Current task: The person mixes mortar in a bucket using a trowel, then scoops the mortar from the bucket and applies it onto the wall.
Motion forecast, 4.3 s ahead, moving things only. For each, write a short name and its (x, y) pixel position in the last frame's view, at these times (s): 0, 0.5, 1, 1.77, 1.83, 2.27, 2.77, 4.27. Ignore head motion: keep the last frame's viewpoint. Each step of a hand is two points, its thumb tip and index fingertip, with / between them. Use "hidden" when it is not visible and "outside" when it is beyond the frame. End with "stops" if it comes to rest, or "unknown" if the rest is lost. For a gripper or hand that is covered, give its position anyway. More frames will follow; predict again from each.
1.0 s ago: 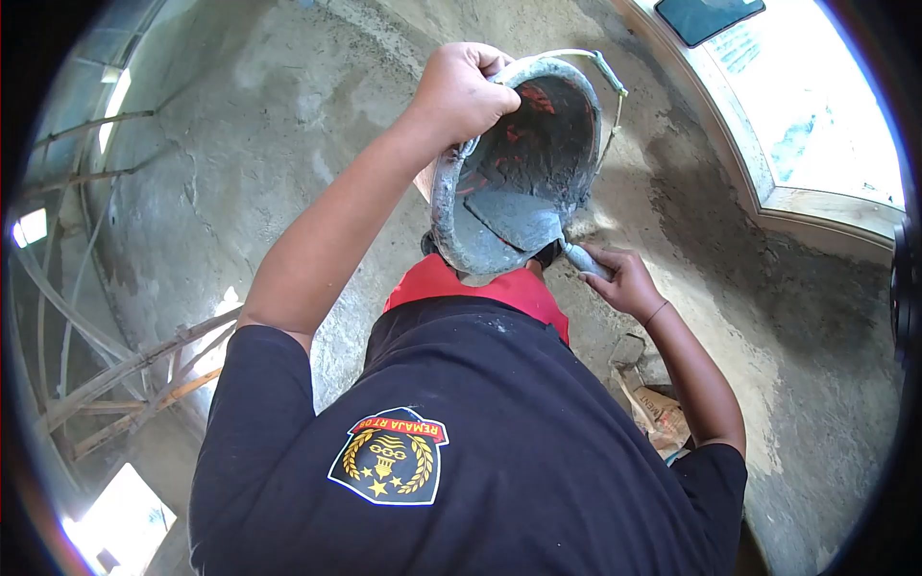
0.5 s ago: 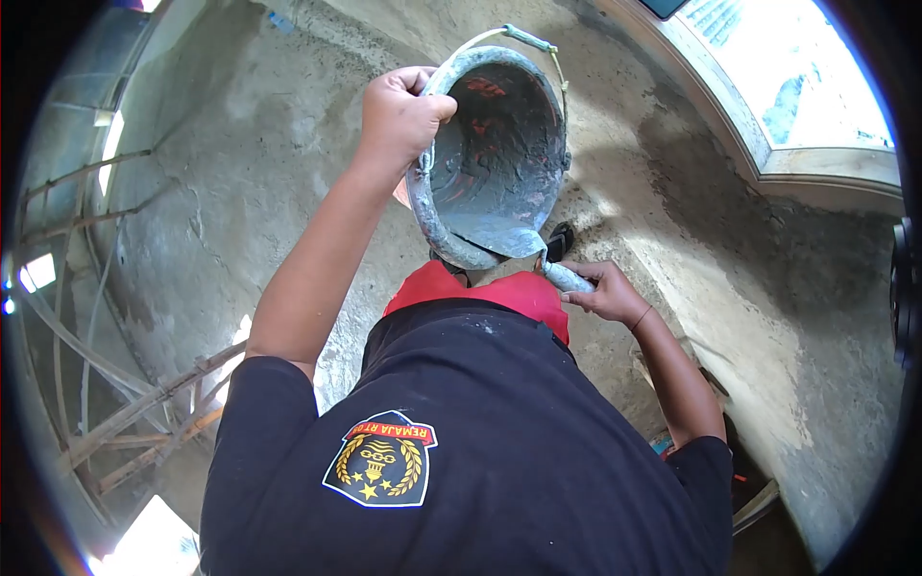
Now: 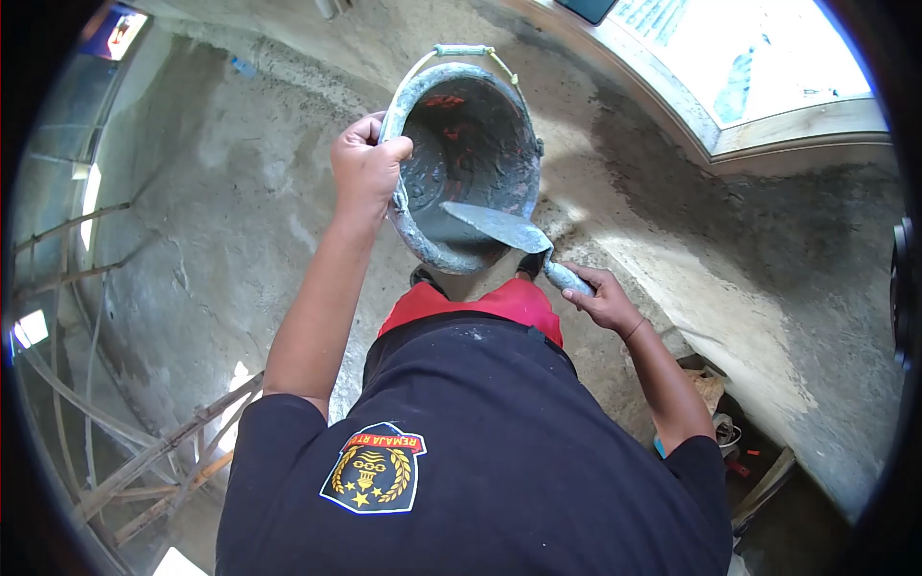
mortar-stained bucket with wire handle: (461, 167) (509, 154) (510, 148) (507, 154) (506, 155) (501, 155) (501, 157) (489, 169)
metal trowel with gray handle: (514, 233) (590, 190) (618, 172) (641, 155) (640, 155) (628, 162) (639, 160) (639, 155)
left hand: (405, 147)/(396, 151) (455, 141)/(450, 140) (459, 143)/(456, 139) (455, 147)/(451, 147) (455, 147)/(448, 149) (452, 148)/(448, 147) (450, 150)/(446, 151) (438, 164)/(432, 167)
right hand: (562, 299)/(557, 271) (612, 253)/(623, 232) (636, 232)/(645, 211) (652, 216)/(659, 206) (652, 216)/(659, 205) (645, 218)/(650, 212) stops

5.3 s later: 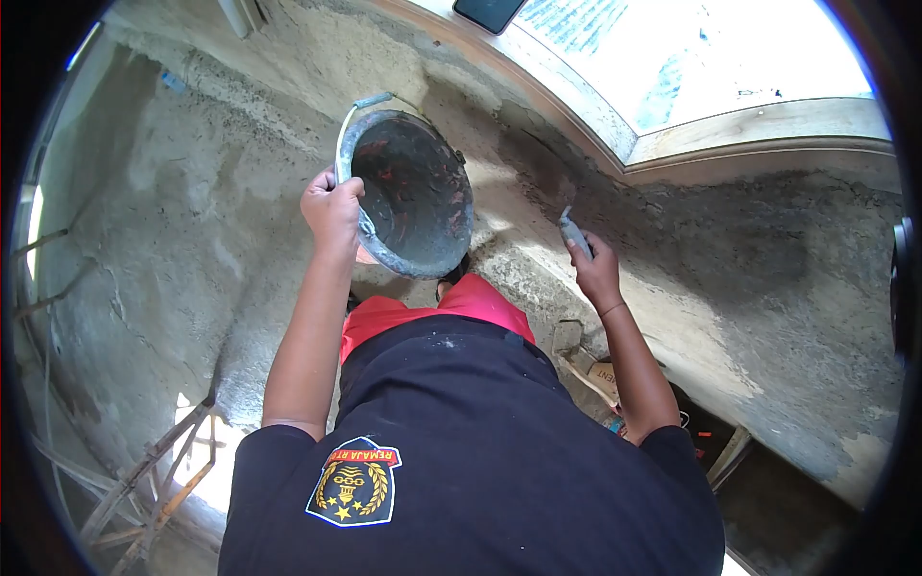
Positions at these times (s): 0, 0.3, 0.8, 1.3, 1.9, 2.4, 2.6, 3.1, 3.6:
mortar-stained bucket with wire handle: (405, 193) (410, 202) (408, 202) (408, 201) (361, 202) (224, 233) (219, 239) (264, 242) (309, 165)
metal trowel with gray handle: (553, 181) (554, 178) (541, 167) (537, 182) (449, 142) (389, 145) (362, 148) (294, 159) (357, 155)
left hand: (356, 184)/(353, 182) (364, 191)/(359, 189) (362, 189)/(358, 191) (359, 187)/(354, 190) (305, 197)/(300, 191) (190, 230)/(186, 228) (184, 241)/(181, 238) (216, 245)/(208, 242) (245, 164)/(239, 159)
right hand: (571, 241)/(574, 236) (568, 239)/(573, 233) (554, 232)/(559, 226) (550, 235)/(560, 224) (485, 194)/(493, 187) (279, 142)/(295, 131) (271, 137)/(292, 134) (352, 211)/(367, 190) (428, 151)/(422, 145)

